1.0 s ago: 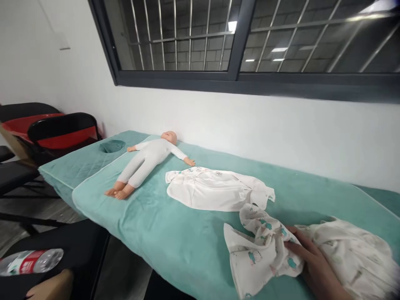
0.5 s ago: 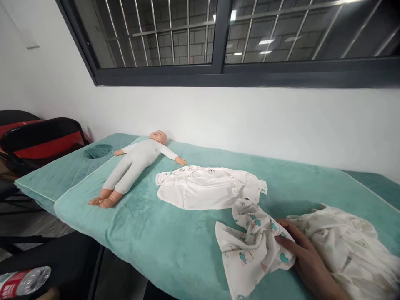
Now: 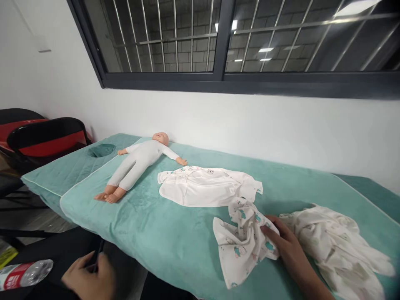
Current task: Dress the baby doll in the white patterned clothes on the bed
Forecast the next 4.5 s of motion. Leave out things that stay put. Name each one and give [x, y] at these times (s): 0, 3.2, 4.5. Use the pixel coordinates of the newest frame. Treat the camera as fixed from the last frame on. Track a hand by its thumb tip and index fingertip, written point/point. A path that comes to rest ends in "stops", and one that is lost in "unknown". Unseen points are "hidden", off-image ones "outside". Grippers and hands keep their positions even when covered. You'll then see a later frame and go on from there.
white patterned baby shirt: [208, 187] [313, 232] [261, 178]
white patterned baby pants: [334, 246] [350, 283] [265, 223]
right hand: [262, 226]/[258, 219] [322, 231]/[311, 212] [266, 153]/[262, 155]

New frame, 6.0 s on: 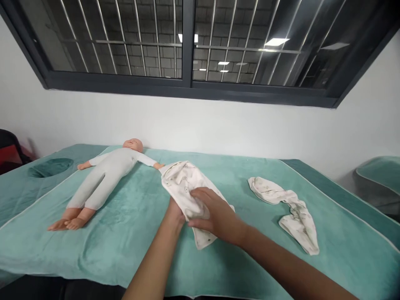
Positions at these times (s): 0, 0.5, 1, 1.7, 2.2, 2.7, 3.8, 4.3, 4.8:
white patterned baby shirt: [193, 196] [181, 189] [211, 247] [201, 199] [200, 196] [209, 207] [198, 204] [197, 209] [192, 193]
right hand: [192, 221]/[193, 193] [202, 176]/[193, 171] [215, 194]/[204, 190] [232, 174]/[223, 174] [244, 173]/[230, 173] [238, 183]/[223, 181] [247, 175]/[250, 182] [222, 180]/[227, 185] [203, 179]/[201, 175]

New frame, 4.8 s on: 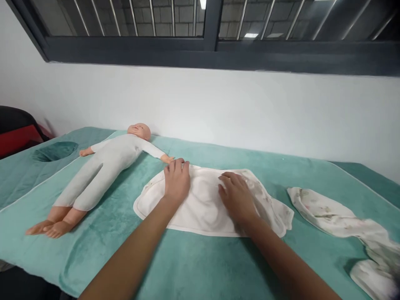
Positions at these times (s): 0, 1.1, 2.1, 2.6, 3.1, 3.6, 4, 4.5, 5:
white patterned baby shirt: [206, 202] [207, 192] [207, 189] [208, 189] [210, 189] [211, 190] [210, 191] [211, 190] [213, 189]
left hand: [186, 172]/[188, 165] [198, 175]/[197, 161] [199, 171]/[197, 161] [198, 170]/[196, 162] stops
right hand: [223, 184]/[220, 178] [216, 179]/[225, 165] [213, 180]/[224, 167] [220, 172]/[224, 164] [239, 223]/[235, 211] [250, 218]/[245, 216] [271, 185]/[273, 191] [279, 169]/[277, 168] [224, 228]/[229, 218]

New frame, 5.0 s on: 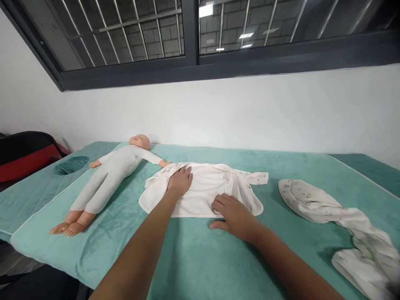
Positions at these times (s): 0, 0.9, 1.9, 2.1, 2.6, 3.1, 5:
white patterned baby shirt: [204, 189] [203, 192] [196, 192] [198, 192] [200, 191] [200, 192] [201, 195]
left hand: [191, 174]/[191, 167] [196, 187]/[196, 177] [135, 177]/[142, 174] [134, 178]/[142, 173] [141, 173]/[141, 172] [138, 176]/[142, 167] [148, 178]/[152, 174]
right hand: [210, 223]/[216, 214] [213, 219]/[227, 231] [163, 195]/[167, 182] [168, 190]/[174, 178] [181, 188]/[189, 176] [170, 190]/[176, 175] [267, 170]/[266, 176]

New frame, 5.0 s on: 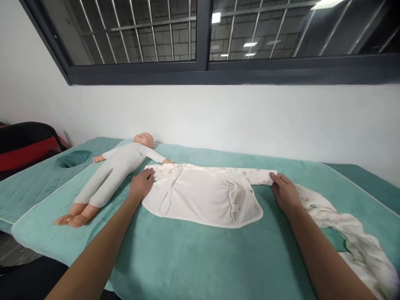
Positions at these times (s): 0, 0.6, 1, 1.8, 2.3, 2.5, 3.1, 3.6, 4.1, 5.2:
left hand: [151, 176]/[155, 172] [152, 175]/[155, 172] [151, 176]/[154, 172] [151, 176]/[154, 172] [151, 176]/[154, 172] [151, 176]/[155, 172] [151, 176]/[154, 171] [151, 177]/[154, 172] [161, 194]/[167, 192] [174, 220]/[178, 221]

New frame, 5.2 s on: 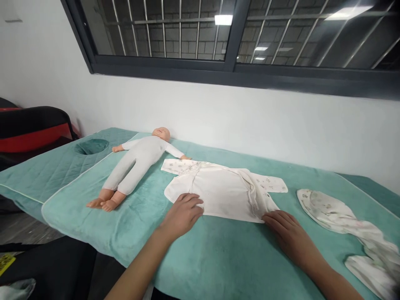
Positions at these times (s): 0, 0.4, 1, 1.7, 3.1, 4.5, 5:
left hand: [201, 213]/[203, 214] [198, 210]/[200, 213] [199, 209]/[196, 214] [197, 205]/[194, 212] [195, 202]/[194, 209] stops
right hand: [272, 228]/[260, 220] [275, 232]/[263, 224] [271, 234]/[265, 229] [213, 186]/[215, 176] [211, 176]/[214, 168] [217, 213]/[216, 194] [193, 201]/[197, 183]

